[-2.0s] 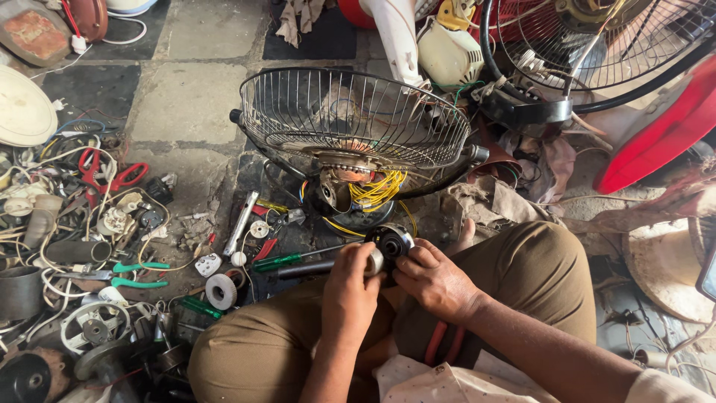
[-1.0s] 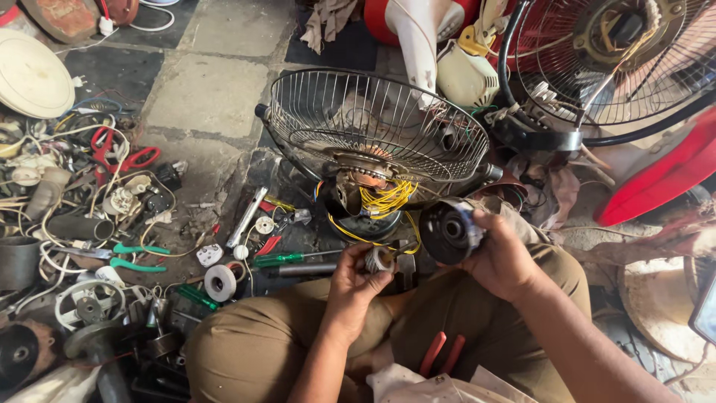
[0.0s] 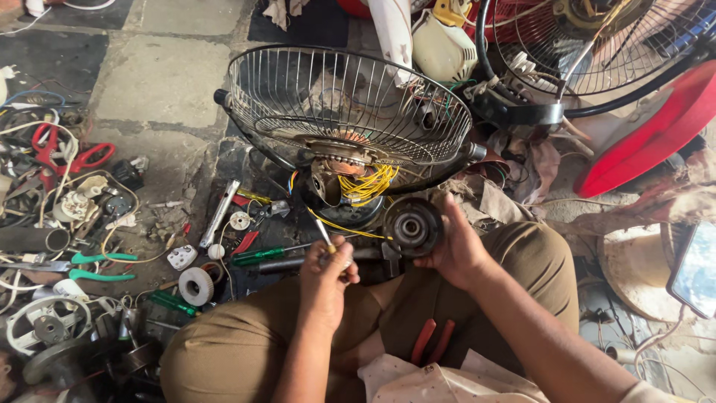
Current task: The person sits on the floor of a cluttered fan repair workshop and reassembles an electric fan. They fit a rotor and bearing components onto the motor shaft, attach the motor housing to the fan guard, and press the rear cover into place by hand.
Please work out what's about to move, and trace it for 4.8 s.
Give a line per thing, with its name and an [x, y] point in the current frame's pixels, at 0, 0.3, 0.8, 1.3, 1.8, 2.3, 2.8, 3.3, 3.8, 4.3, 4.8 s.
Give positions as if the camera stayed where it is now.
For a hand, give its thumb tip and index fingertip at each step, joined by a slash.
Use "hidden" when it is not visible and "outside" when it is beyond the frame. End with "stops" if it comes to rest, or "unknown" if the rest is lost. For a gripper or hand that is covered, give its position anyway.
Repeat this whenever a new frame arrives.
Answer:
metal rotor with shaft: [332, 253] [363, 258] [366, 264] [368, 268] [370, 256] [353, 259] [361, 261] [353, 257] [347, 256] [425, 285] [370, 264]
black motor end cover with bearing: [412, 227] [414, 234] [432, 243] [399, 247] [410, 244] [390, 238] [392, 236] [382, 230] [378, 229] [430, 249] [403, 223]
thin long rod: hidden hidden hidden hidden [620, 234] [422, 243] [416, 245] [401, 245] [401, 240] [417, 234] [432, 228]
left hand: [348, 248]/[342, 244] [377, 254]/[372, 255] [383, 253]/[377, 240] [381, 253]/[376, 240] [394, 259]/[379, 254] [377, 255]/[360, 255] [387, 255]/[368, 251] [378, 251]/[360, 249] [371, 249]/[353, 249] [428, 284]/[425, 279] [396, 254]/[376, 253]
right hand: [444, 200]/[410, 215] [437, 210]/[419, 220] [453, 225]/[448, 213] [614, 264]/[615, 260] [637, 254]/[638, 254] [439, 253]/[441, 246] [430, 263]/[433, 255] [415, 257]/[415, 259] [420, 252]/[417, 255] [426, 225]/[414, 226] [435, 228]/[422, 228]

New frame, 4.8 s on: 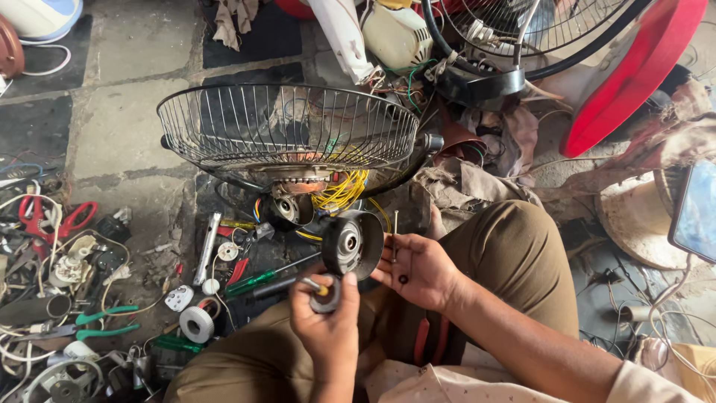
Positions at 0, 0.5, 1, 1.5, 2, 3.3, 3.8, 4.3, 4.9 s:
metal rotor with shaft: [323, 294] [312, 292] [348, 263] [408, 286] [412, 284] hidden hidden hidden [372, 296]
thin long rod: [395, 236] [432, 225] [449, 211] [447, 214] [439, 219] [409, 221] [422, 218] [432, 213] [409, 243]
small black washer: [403, 279] [431, 269] [442, 254] [442, 257] [439, 260] hidden hidden hidden hidden
left hand: [349, 279]/[329, 282] [332, 276]/[317, 278] [370, 254]/[353, 255] [427, 291]/[407, 270] [419, 297]/[404, 268] [424, 284]/[412, 261] unknown
right hand: [398, 235]/[384, 239] [436, 220]/[416, 226] [454, 205]/[438, 211] [454, 205]/[428, 212] [444, 216]/[416, 225] [412, 239]/[394, 248] [429, 204]/[414, 206] [432, 216]/[423, 212] [400, 262]/[392, 261]

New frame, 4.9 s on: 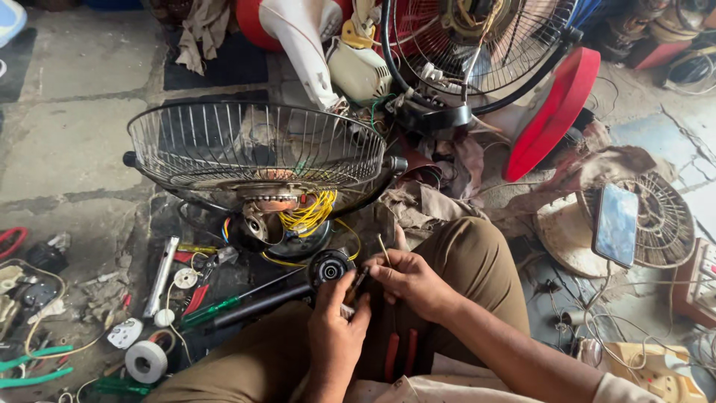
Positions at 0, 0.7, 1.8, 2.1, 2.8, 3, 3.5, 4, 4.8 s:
metal rotor with shaft: [351, 302] [356, 287] [521, 42] [505, 52] [499, 65] [505, 63] [511, 59] [512, 61] [486, 80]
black motor housing with white cable: [452, 118] [452, 118] [470, 111] [466, 109] [462, 108] [463, 108] [463, 108] [461, 109] [447, 113]
left hand: [365, 294]/[351, 269] [373, 282]/[358, 262] [534, 49]/[508, 37] [517, 62]/[499, 44] [503, 78]/[498, 55] [507, 76]/[504, 48] [515, 72]/[512, 43] [515, 74]/[512, 44] [477, 65]/[469, 80]
right hand: [376, 269]/[368, 269] [507, 204]/[505, 203] [534, 82]/[506, 69] [528, 77]/[505, 64] [528, 70]/[503, 64] [531, 69]/[505, 64] [532, 71]/[502, 66] [530, 72]/[498, 67] [513, 85]/[480, 95]

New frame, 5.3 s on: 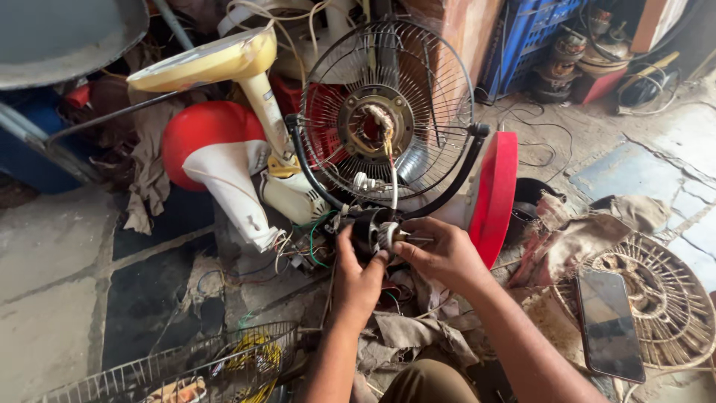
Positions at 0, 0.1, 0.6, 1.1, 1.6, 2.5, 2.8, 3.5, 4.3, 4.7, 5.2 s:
left hand: [385, 251]/[358, 221] [385, 256]/[357, 227] [381, 257]/[354, 225] [379, 256]/[353, 224] [373, 257]/[342, 225] [382, 261]/[349, 225] [382, 264]/[350, 227] [346, 219]/[379, 227] [339, 223]/[384, 233] [340, 225]/[384, 237] [338, 222]/[383, 228]
right hand: [398, 248]/[401, 228] [394, 252]/[399, 229] [386, 247]/[394, 233] [386, 243]/[394, 233] [394, 239]/[400, 233] [387, 239]/[393, 229] [387, 240]/[393, 235] [390, 238]/[393, 236] [418, 227]/[420, 231] [415, 226]/[422, 236] [417, 221]/[425, 236]

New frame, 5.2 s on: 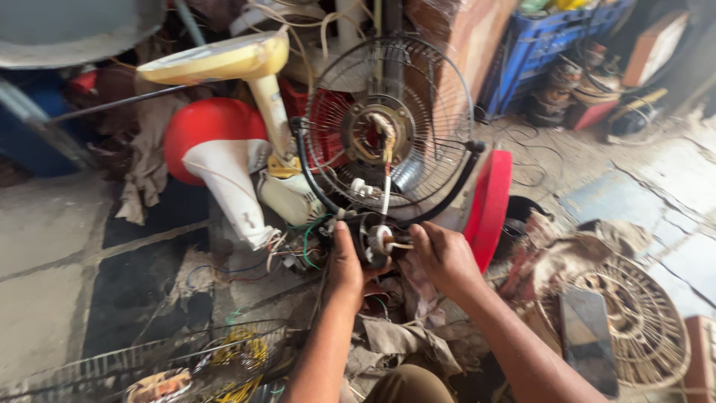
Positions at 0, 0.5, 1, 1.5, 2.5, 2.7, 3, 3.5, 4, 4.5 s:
metal rotor with shaft: [380, 240] [396, 232] [422, 287] outside outside outside outside outside outside outside
black motor housing with white cable: [368, 238] [360, 238] [349, 223] stops
left hand: [338, 224]/[380, 233] [334, 223]/[364, 232] [371, 297]/[368, 281] outside outside outside outside outside outside outside
right hand: [414, 227]/[420, 243] [428, 219]/[440, 231] [464, 291]/[447, 307] [413, 402]/outside outside outside outside outside outside outside

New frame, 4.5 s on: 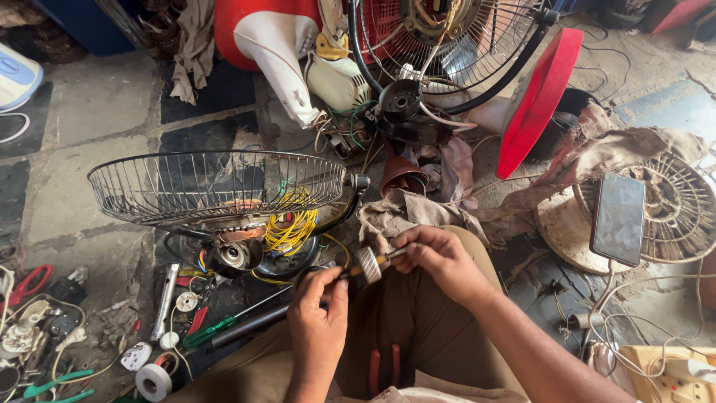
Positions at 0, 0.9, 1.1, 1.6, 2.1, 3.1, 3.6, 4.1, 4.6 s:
metal rotor with shaft: [368, 264] [350, 306] [328, 301] [289, 305] [279, 309] [289, 286] [295, 286] [297, 286] [316, 280]
left hand: [342, 281]/[337, 272] [336, 328]/[334, 323] [312, 320]/[310, 315] [269, 308]/[269, 301] [255, 308]/[258, 305] [266, 299]/[266, 290] [274, 295]/[275, 288] [275, 298]/[274, 283] [315, 293]/[307, 275]
right hand: [409, 248]/[397, 247] [378, 273]/[366, 273] [359, 273]/[346, 274] [310, 308]/[316, 300] [304, 308]/[309, 301] [311, 281]/[315, 281] [313, 282]/[317, 284] [310, 284]/[315, 284] [337, 288]/[339, 280]

